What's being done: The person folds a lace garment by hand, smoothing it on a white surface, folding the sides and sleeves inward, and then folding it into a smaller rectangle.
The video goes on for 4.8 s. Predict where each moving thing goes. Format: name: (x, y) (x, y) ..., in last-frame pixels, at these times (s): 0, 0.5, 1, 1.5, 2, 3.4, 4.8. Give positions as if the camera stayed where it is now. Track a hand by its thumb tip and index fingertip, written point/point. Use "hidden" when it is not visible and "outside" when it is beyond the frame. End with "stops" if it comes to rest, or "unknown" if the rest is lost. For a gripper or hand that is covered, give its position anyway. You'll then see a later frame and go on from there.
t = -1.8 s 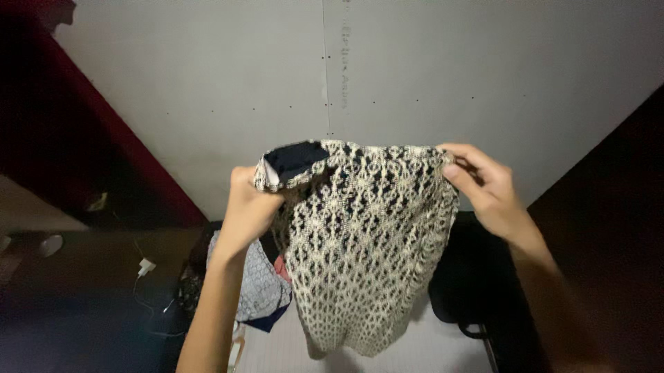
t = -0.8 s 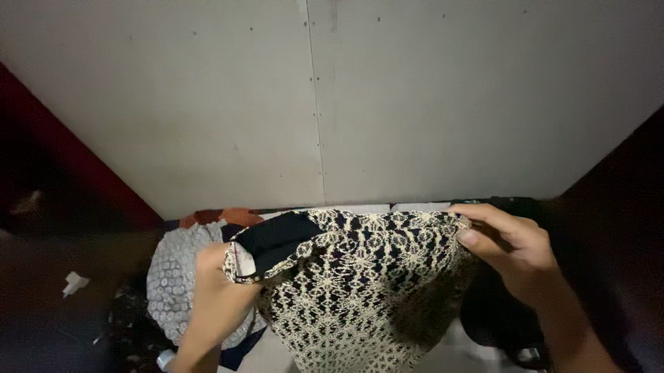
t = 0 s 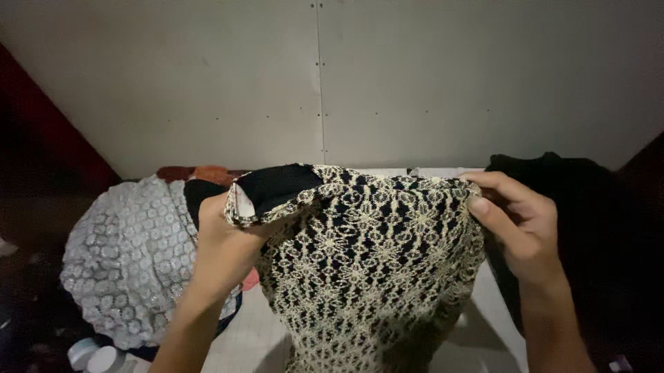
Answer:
cream and black lace garment: (365, 280) (390, 314) (376, 319) (368, 317) (376, 319) (396, 268) (406, 238)
left hand: (290, 211)/(294, 185) (313, 235)/(306, 218) (308, 221)/(311, 213) (333, 207)/(335, 210) (339, 229)/(336, 214) (364, 178)/(370, 167) (414, 178)/(408, 154)
right hand: (476, 202)/(464, 179) (499, 242)/(489, 222) (466, 233)/(453, 216) (418, 225)/(414, 216) (408, 224)/(411, 213) (432, 179)/(418, 164) (434, 152)/(422, 137)

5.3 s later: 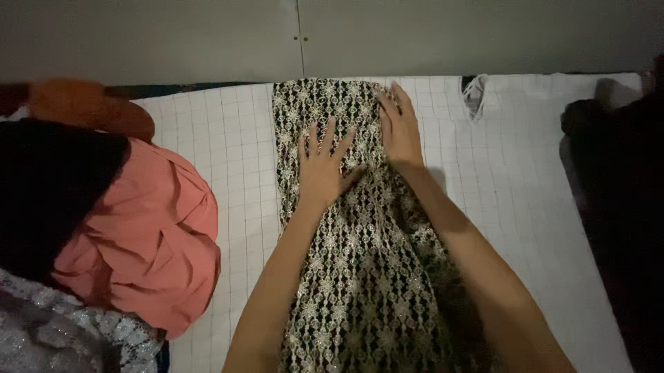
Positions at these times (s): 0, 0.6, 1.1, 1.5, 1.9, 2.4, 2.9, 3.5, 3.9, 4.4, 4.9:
cream and black lace garment: (355, 264) (350, 257) (336, 266) (327, 271) (319, 285) (315, 307) (310, 300) (309, 294) (309, 308) (313, 296) (314, 320)
left hand: (365, 166)/(354, 127) (334, 161)/(333, 135) (319, 208)/(315, 183) (307, 247)/(305, 221) (271, 301)/(280, 280) (258, 365)/(240, 347) outside/(283, 370) outside outside outside outside/(279, 356)
right hand: (383, 112)/(378, 92) (344, 174)/(343, 150) (326, 206)/(326, 182) (324, 241)/(321, 214) (355, 274)/(342, 257) (375, 366)/(375, 324) outside/(353, 343) outside outside/(367, 338) outside (359, 367)/(350, 368)

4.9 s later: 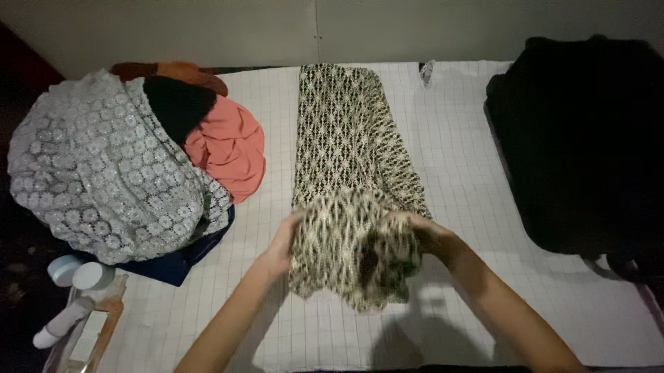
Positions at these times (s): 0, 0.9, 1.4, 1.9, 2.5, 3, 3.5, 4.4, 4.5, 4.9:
cream and black lace garment: (353, 186) (350, 164) (351, 156) (356, 159) (354, 164) stops
left hand: (308, 212)/(325, 215) (305, 199)/(292, 195) (299, 205)/(300, 202) (317, 215)/(311, 219) (312, 213)/(316, 217) (292, 210)/(279, 199) (328, 213)/(330, 202) (337, 238)/(321, 207) (335, 249)/(321, 214) (319, 245)/(321, 216)
right hand: (383, 219)/(375, 233) (407, 185)/(404, 187) (398, 196)/(413, 190) (382, 227)/(397, 221) (388, 216)/(408, 213) (382, 210)/(396, 201) (388, 199)/(393, 200) (363, 212)/(357, 208) (352, 220)/(352, 208) (377, 213)/(364, 194)

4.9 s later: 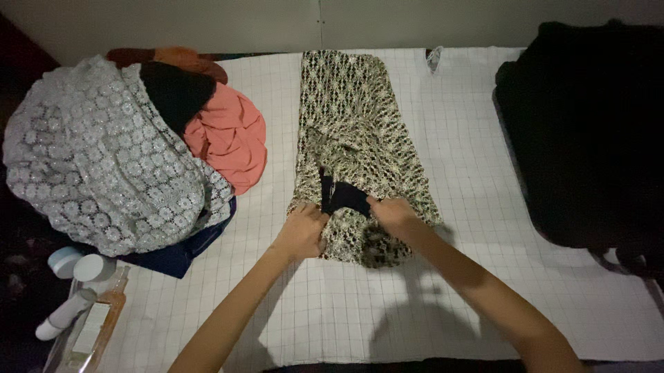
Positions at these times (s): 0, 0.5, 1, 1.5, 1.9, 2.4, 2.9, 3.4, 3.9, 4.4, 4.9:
cream and black lace garment: (356, 162) (357, 163) (356, 166) (354, 166) (353, 165) (354, 165) (349, 169) (355, 171) (353, 172) (352, 175) (348, 175)
left hand: (322, 244)/(325, 214) (315, 224)/(326, 204) (320, 231)/(323, 204) (317, 143)/(309, 138) (319, 168)/(290, 169) (324, 188)/(325, 190) (322, 222)/(312, 215) (314, 237)/(315, 256) (320, 254)/(312, 258) (302, 254)/(312, 260) (314, 252)/(314, 250)
right hand: (382, 212)/(369, 192) (378, 186)/(371, 180) (374, 198)/(374, 167) (393, 152)/(399, 139) (372, 173)/(410, 156) (370, 182)/(386, 183) (377, 210)/(382, 209) (389, 267)/(380, 246) (376, 260)/(374, 233) (386, 256)/(392, 268) (395, 263)/(404, 258)

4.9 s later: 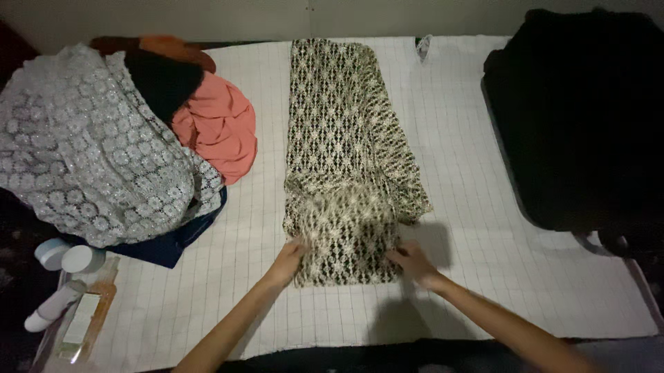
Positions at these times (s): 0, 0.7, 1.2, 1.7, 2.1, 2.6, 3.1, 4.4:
left hand: (309, 239)/(310, 237) (328, 232)/(312, 193) (325, 208)/(315, 193) (315, 205)/(306, 209) (312, 200)/(314, 193) (310, 205)/(310, 222) (323, 219)/(321, 229) (312, 222)/(299, 207)
right hand: (389, 250)/(398, 246) (363, 213)/(372, 196) (367, 204)/(367, 198) (363, 210)/(367, 214) (370, 215)/(377, 225) (368, 210)/(372, 215) (366, 214)/(368, 211) (381, 220)/(387, 211)

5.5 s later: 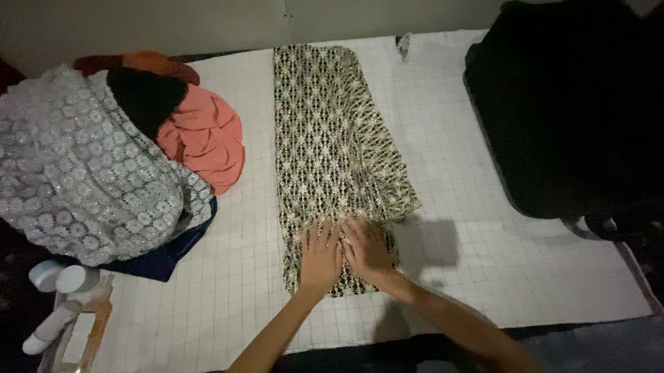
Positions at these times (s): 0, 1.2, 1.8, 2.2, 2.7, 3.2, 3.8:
cream and black lace garment: (334, 171) (341, 182) (346, 180) (348, 180) (344, 178) (345, 180) (360, 185)
left hand: (342, 246)/(339, 223) (376, 220)/(364, 195) (368, 198)/(362, 164) (283, 169)/(274, 159) (293, 176)/(272, 164) (297, 177)/(276, 165) (312, 181)/(296, 167)
right hand: (347, 242)/(349, 220) (455, 169)/(441, 162) (372, 190)/(365, 180) (401, 191)/(414, 180) (406, 180)/(406, 187) (494, 157)/(496, 155) (520, 177)/(522, 170)

